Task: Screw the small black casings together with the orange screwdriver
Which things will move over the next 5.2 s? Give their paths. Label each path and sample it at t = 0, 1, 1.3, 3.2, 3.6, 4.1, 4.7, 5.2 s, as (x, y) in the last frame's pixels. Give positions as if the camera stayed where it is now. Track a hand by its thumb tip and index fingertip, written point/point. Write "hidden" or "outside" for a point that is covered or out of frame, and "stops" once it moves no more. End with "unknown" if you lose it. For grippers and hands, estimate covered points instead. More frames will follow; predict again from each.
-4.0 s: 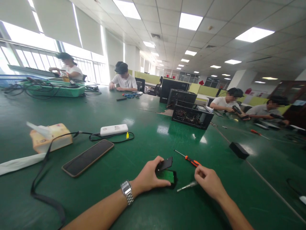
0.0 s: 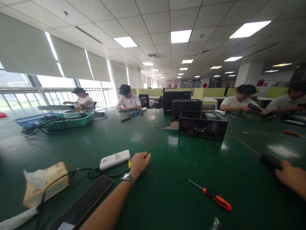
small black casing: (271, 164) outside stops
small black casing: hidden (171, 204) (171, 203) (172, 202) (172, 202) (172, 202) (172, 202) (180, 223)
orange and black screwdriver: (213, 197) (213, 197) (208, 194) outside outside outside outside (245, 229)
left hand: (149, 155)/(145, 164) (162, 210)/(165, 188) (162, 205)/(164, 185) unknown
right hand: (269, 163)/(282, 167) (204, 213)/(203, 187) (213, 202)/(210, 190) outside outside outside outside (249, 186)/(257, 207)

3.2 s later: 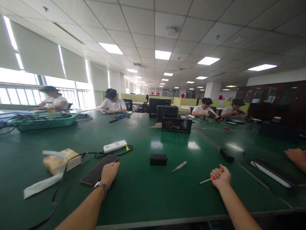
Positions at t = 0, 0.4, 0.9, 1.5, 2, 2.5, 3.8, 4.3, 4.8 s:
small black casing: (158, 160) (158, 160) (158, 160) (158, 160) (163, 166) stops
orange and black screwdriver: (212, 178) (213, 177) (209, 172) (205, 163) (187, 151) (171, 148) (169, 144) (170, 144) (166, 144)
right hand: (219, 164)/(222, 173) (219, 161)/(216, 161) (210, 155)/(216, 161) (204, 152)/(210, 159) (190, 136)/(192, 144) (173, 134)/(176, 140) (172, 133)/(170, 139) (173, 131)/(172, 138) (167, 133)/(166, 137)

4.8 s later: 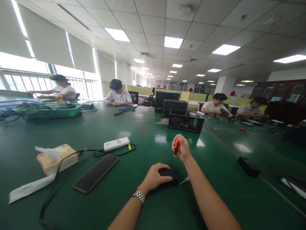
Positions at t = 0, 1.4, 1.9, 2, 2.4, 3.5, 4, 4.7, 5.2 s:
orange and black screwdriver: (176, 152) (181, 153) (180, 153) (179, 153) (179, 156) (178, 155) (178, 155) (179, 158) (180, 158)
right hand: (177, 136)/(176, 141) (182, 137)/(182, 146) (180, 137)/(180, 145) (180, 136)/(178, 145) (179, 141)/(180, 150) (180, 140)/(178, 146) (179, 145)/(178, 145) (178, 149)/(188, 153) (185, 151)/(179, 148)

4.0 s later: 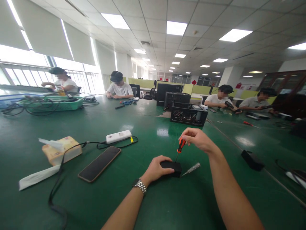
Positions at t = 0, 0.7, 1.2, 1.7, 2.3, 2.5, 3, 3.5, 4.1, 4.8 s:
orange and black screwdriver: (180, 148) (181, 151) (182, 151) (181, 152) (179, 154) (176, 153) (177, 154) (176, 150) (175, 151) (174, 153)
left hand: (174, 171)/(172, 162) (174, 172)/(172, 163) (173, 172)/(172, 162) (171, 174)/(172, 162) (171, 173)/(172, 162) (171, 174)/(172, 163) (171, 173)/(172, 162) (176, 156)/(181, 155) (177, 157)/(178, 157) (175, 158)/(176, 158)
right hand: (182, 138)/(180, 138) (180, 141)/(191, 146) (188, 144)/(182, 141) (186, 143)/(186, 147) (177, 146)/(190, 151) (175, 145)/(188, 151) (182, 148)/(183, 150) (181, 147)/(177, 151) (174, 144)/(173, 147) (174, 145)/(171, 147)

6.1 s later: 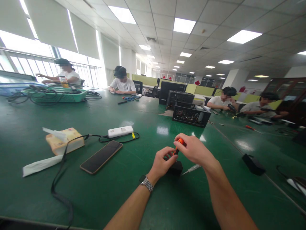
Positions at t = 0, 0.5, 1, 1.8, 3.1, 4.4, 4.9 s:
small black casing: (174, 167) (175, 167) (174, 168) (170, 164) (165, 159) stops
orange and black screwdriver: (177, 149) (181, 151) (190, 156) (199, 156) (187, 155) (185, 156) (184, 159)
left hand: (178, 155)/(178, 154) (180, 157)/(179, 155) (174, 177)/(177, 162) (169, 169)/(168, 160) (166, 164)/(163, 152) (164, 160)/(164, 152) (165, 161)/(164, 154)
right hand: (176, 142)/(176, 145) (178, 145)/(177, 139) (194, 149)/(193, 151) (205, 147)/(204, 152) (195, 151)/(193, 153) (191, 154)/(191, 155) (187, 161)/(188, 158)

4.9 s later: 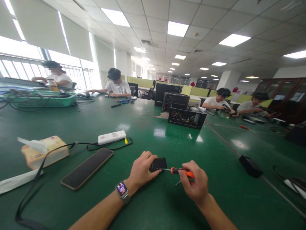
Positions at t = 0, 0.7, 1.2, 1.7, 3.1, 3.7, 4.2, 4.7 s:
small black casing: (158, 165) (154, 162) (155, 167) (156, 166) (156, 165) (156, 166) (163, 173) (165, 174)
orange and black screwdriver: (178, 171) (181, 157) (186, 160) (183, 159) stops
clear tester screwdriver: (181, 181) (181, 181) (181, 181) (187, 177) (181, 161) (178, 162) (180, 163) (173, 162)
left hand: (159, 169)/(158, 161) (154, 167)/(153, 158) (155, 171)/(155, 159) (158, 171)/(158, 160) (158, 171)/(158, 159) (159, 172)/(159, 160) (165, 178)/(165, 165) (167, 181)/(168, 166)
right hand: (183, 170)/(183, 167) (188, 159)/(186, 157) (195, 162)/(191, 158) (197, 178)/(192, 175) (191, 164)/(189, 161) (192, 164)/(189, 162) (189, 166)/(191, 150) (180, 159)/(183, 148)

